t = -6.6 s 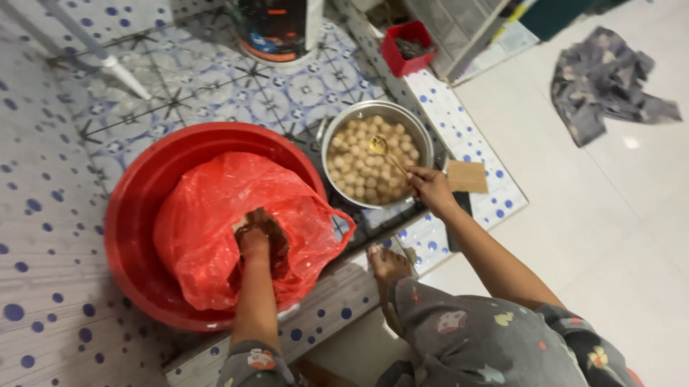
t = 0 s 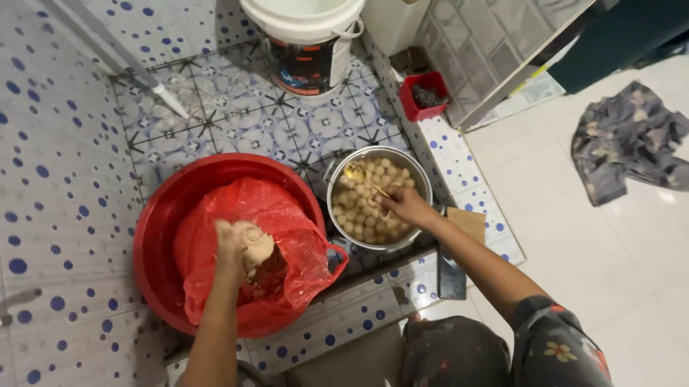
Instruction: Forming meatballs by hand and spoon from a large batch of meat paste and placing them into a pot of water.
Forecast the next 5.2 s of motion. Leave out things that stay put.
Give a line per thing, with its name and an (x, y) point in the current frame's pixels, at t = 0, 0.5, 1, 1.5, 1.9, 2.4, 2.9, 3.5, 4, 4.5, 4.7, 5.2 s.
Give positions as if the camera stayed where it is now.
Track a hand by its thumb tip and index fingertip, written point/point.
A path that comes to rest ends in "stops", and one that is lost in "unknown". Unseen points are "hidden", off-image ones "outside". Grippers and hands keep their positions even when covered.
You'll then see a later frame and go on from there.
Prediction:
gold spoon: (369, 184) (362, 200) (374, 226) (392, 208) (471, 257) (486, 348) (401, 379) (290, 227) (236, 266) (266, 277) (301, 256) (402, 225)
lump of beige meat paste: (254, 243) (249, 257) (248, 276) (235, 281) (232, 283) (230, 307) (249, 285) (240, 266) (249, 276) (269, 275) (263, 255) (256, 250)
beige meatball: hidden hidden hidden hidden hidden hidden hidden hidden (226, 256) (244, 274) (282, 248) hidden
left hand: (239, 221)/(249, 229) (251, 241)/(240, 251) (246, 248)/(239, 240) (217, 245)/(230, 256) (236, 256)/(219, 245) (202, 266)/(224, 276) (252, 260)/(237, 254) (242, 239)/(234, 232) (258, 252)/(247, 255) (262, 257)/(261, 257) (265, 251)/(264, 252) (271, 265)/(267, 261)
right hand: (378, 198)/(383, 208) (371, 221)/(378, 230) (380, 240)/(381, 248) (400, 230)/(389, 230) (479, 285)/(468, 284) (499, 377)/(488, 375) outside (308, 243)/(308, 247) (273, 280)/(259, 271) (295, 286)/(289, 282) (329, 266)/(323, 261) (413, 238)/(406, 230)

